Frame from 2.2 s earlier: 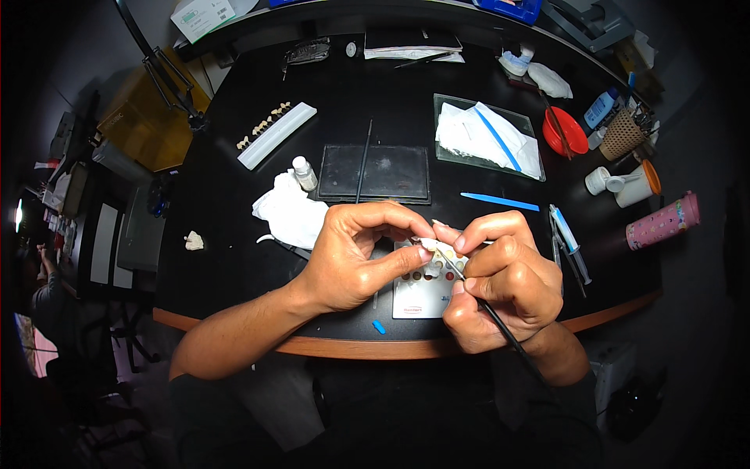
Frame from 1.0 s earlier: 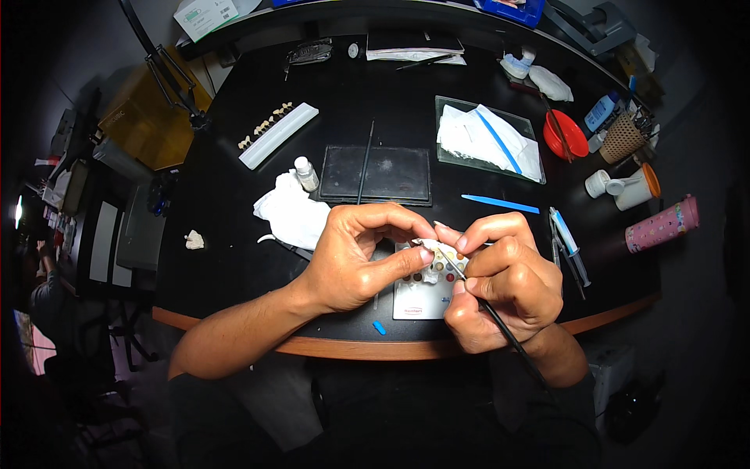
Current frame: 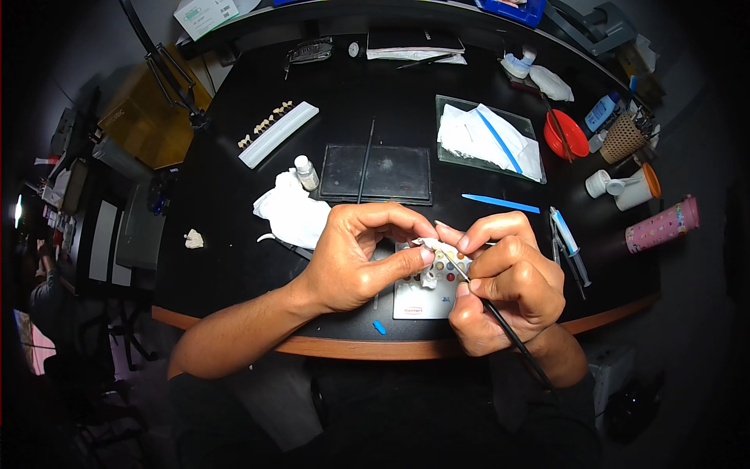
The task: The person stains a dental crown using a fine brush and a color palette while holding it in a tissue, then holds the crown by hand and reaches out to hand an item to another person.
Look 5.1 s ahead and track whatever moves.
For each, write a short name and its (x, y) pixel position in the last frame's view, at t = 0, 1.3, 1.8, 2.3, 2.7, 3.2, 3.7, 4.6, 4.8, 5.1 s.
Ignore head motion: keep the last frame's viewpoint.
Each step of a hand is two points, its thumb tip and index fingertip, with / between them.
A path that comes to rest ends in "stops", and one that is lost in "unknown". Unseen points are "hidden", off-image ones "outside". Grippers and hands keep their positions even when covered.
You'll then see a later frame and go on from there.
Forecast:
fine black-handled brush: (496, 315) (498, 316) (500, 320) (497, 320) (496, 320) (496, 320) (527, 295) (521, 272) stops
twisted white tissue: (429, 273) (430, 273) (426, 261) (425, 263) (423, 263) (425, 262) (418, 275) (402, 275) (402, 274) (399, 280)
left hand: (425, 258)/(432, 240) (429, 259)/(433, 242) (428, 263)/(433, 245) (425, 264)/(433, 245) (427, 264)/(433, 246) (429, 264)/(435, 246) (419, 254)/(424, 233) (409, 245)/(417, 232) stops
right hand: (465, 283)/(482, 292) (467, 283)/(484, 291) (468, 287)/(488, 296) (464, 287)/(485, 296) (463, 288)/(484, 296) (463, 289)/(484, 297) (490, 258)/(508, 263) (472, 253)/(488, 250) (474, 254)/(489, 257) (473, 252)/(486, 260)

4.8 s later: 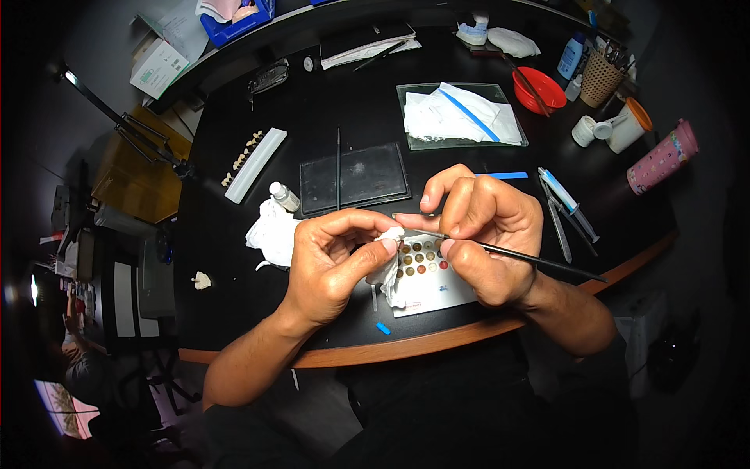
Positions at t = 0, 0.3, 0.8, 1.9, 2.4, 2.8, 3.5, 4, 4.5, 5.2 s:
fine black-handled brush: (504, 252) (503, 254) (503, 256) (508, 271) (500, 264) (485, 278) (483, 276) (558, 287) (558, 303) (523, 308)
small ivory dental crown: (397, 232) (399, 232) (400, 233) (404, 241) (403, 228) (399, 222) (403, 222) (389, 209) (384, 209) (396, 219)
twisted white tissue: (387, 274) (385, 281) (386, 281) (393, 282) (395, 281) (397, 283) (401, 287) (396, 270) (392, 273) (399, 283)
left hand: (388, 245)/(396, 229) (391, 245)/(397, 232) (393, 246)/(398, 232) (399, 254)/(399, 239) (390, 247)/(403, 232) (384, 238)/(405, 227) (387, 236)/(408, 230) (376, 220)/(391, 215) (374, 223)/(390, 214) (383, 232)/(400, 228)
right hand: (450, 240)/(464, 241) (450, 238)/(463, 244) (452, 240)/(463, 247) (456, 252)/(469, 258) (449, 249)/(469, 250) (438, 254)/(453, 254) (441, 251)/(458, 252) (531, 264)/(541, 268) (526, 286)/(532, 293) (491, 277)/(506, 279)

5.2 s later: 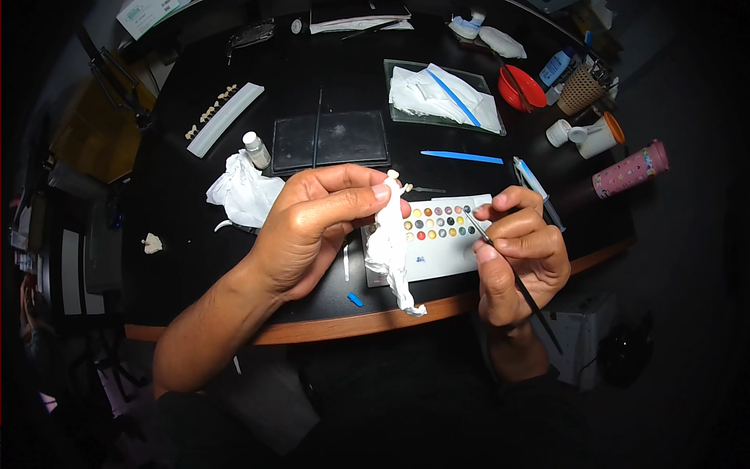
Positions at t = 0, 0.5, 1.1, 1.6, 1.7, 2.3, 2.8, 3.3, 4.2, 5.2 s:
fine black-handled brush: (513, 277) (465, 259) (458, 257) (460, 257) (459, 257) (543, 256) (537, 270) (538, 272) (539, 277) (467, 269)
small ivory dental crown: (393, 175) (404, 180) (405, 177) (403, 176) (402, 177) (395, 173) (386, 172) (387, 172) (399, 180) (406, 189)
twisted white tissue: (389, 244) (401, 252) (400, 252) (398, 253) (397, 252) (387, 247) (378, 246) (380, 245) (394, 250) (398, 260)
left hand: (379, 186)/(393, 186) (383, 191)/(402, 197) (380, 188)/(406, 194) (379, 185)/(403, 194) (378, 186)/(401, 193) (376, 180)/(397, 186) (366, 179)/(383, 182) (370, 179)/(385, 178) (381, 186)/(395, 188) (391, 197)/(416, 203)
right hand: (482, 245)/(499, 246) (429, 226)/(450, 223) (427, 226)/(440, 225) (424, 225)/(437, 220) (425, 226)/(437, 221) (516, 232)/(526, 233) (503, 257)/(508, 267) (506, 259)/(509, 269) (511, 257)/(518, 256) (430, 234)/(447, 236)

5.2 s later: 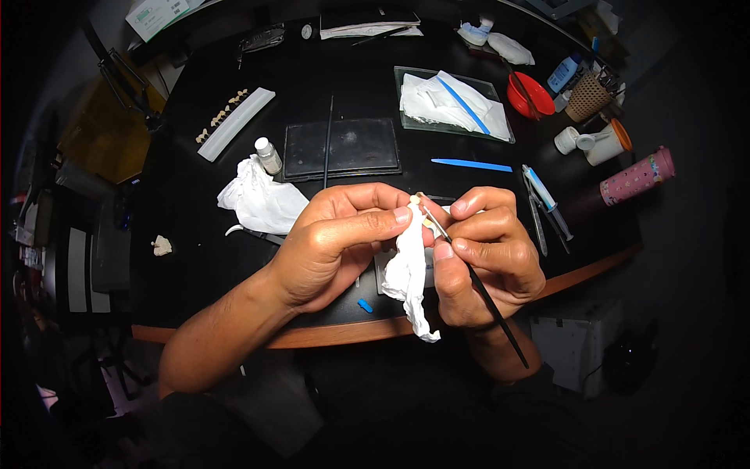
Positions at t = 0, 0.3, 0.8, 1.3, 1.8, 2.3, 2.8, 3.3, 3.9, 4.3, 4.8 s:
fine black-handled brush: (475, 279) (473, 279) (477, 278) (472, 284) (474, 284) (470, 285) (471, 285) (471, 284) (494, 292) (499, 278) (498, 279)
small ivory dental crown: (415, 199) (416, 201) (418, 201) (418, 200) (420, 202) (418, 203) (416, 201) (416, 201) (421, 220) (423, 225) (424, 225)
twisted white tissue: (407, 270) (407, 268) (411, 268) (410, 267) (413, 266) (411, 267) (411, 268) (409, 269) (421, 262) stops
left hand: (400, 208)/(424, 213) (400, 209)/(425, 213) (407, 215)/(422, 216) (403, 212)/(420, 216) (406, 216)/(415, 219) (406, 215)/(416, 217) (402, 210)/(422, 215) (402, 212)/(424, 217) (411, 231)/(425, 217) (420, 234)/(425, 217) (419, 234)/(424, 220)
right hand: (439, 244)/(455, 246) (439, 245)/(456, 247) (443, 246)/(459, 248) (438, 249)/(453, 249) (442, 250)/(460, 253) (438, 252)/(454, 256) (440, 251)/(455, 255) (441, 250)/(452, 252) (455, 260)/(479, 259) (463, 254)/(482, 257) (463, 256)/(482, 254)

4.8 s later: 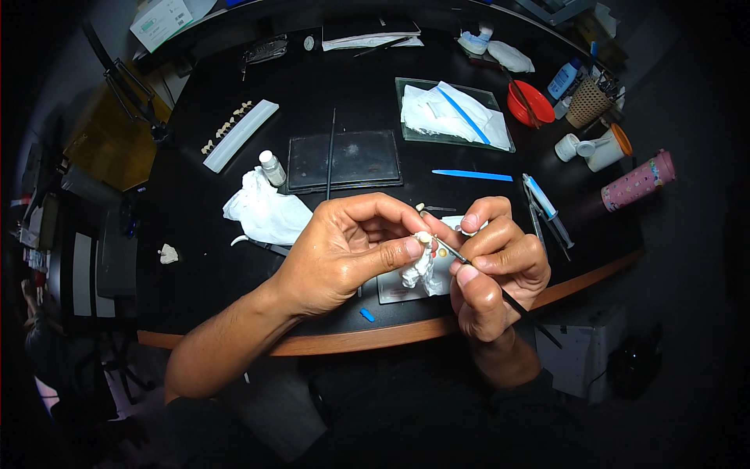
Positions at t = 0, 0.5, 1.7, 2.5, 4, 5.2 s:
fine black-handled brush: (496, 288) (496, 290) (539, 294) (542, 297) (514, 278) (515, 280)
small ivory dental crown: (423, 237) (424, 238) (412, 226) (422, 240) (428, 256) (428, 255)
twisted white tissue: (420, 270) (420, 269) (396, 272) (408, 281) (421, 284) (422, 284)
left hand: (419, 245)/(423, 232) (417, 246)/(424, 234) (400, 236)/(406, 227) (417, 251)/(421, 238) (423, 264)/(428, 253) (425, 263)/(428, 254)
right hand: (461, 266)/(480, 264) (460, 268)/(481, 267) (509, 279)/(513, 286) (515, 277)/(527, 277) (477, 266)/(491, 265) (479, 270)/(493, 270)

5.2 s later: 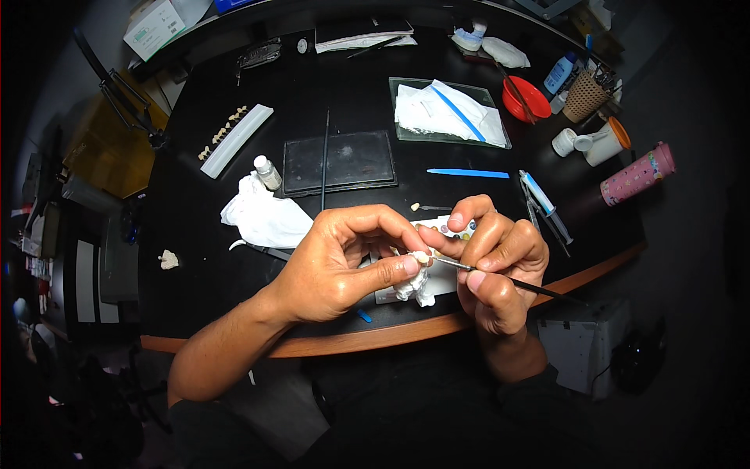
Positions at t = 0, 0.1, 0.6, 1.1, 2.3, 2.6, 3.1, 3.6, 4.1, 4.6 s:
fine black-handled brush: (509, 280) (510, 282) (489, 299) (486, 303) (472, 307) (465, 297) (461, 297) (474, 288) (470, 268) (471, 267)
small ivory dental crown: (421, 257) (422, 259) (419, 239) (421, 241) (420, 228) (420, 221) (419, 219) stops
twisted white tissue: (415, 286) (417, 288) (423, 298) (422, 299) (419, 298) (418, 295) (419, 292) (416, 280) (407, 255) (409, 262)
left hand: (418, 265)/(421, 256) (418, 267)/(421, 255) (409, 253)/(420, 247) (411, 254)/(422, 245) (401, 241)/(411, 251) (399, 233)/(411, 245) (400, 233)/(412, 240) (403, 228)/(413, 231) (404, 232)/(403, 230) (410, 239)/(402, 234)
right hand: (473, 271)/(486, 270) (474, 272)/(487, 272) (449, 269)/(469, 268) (449, 274)/(469, 272) (441, 276)/(458, 279) (437, 266)/(453, 270) (433, 263)/(447, 268) (449, 262)/(470, 253) (417, 242)/(437, 227) (420, 240)/(435, 231)

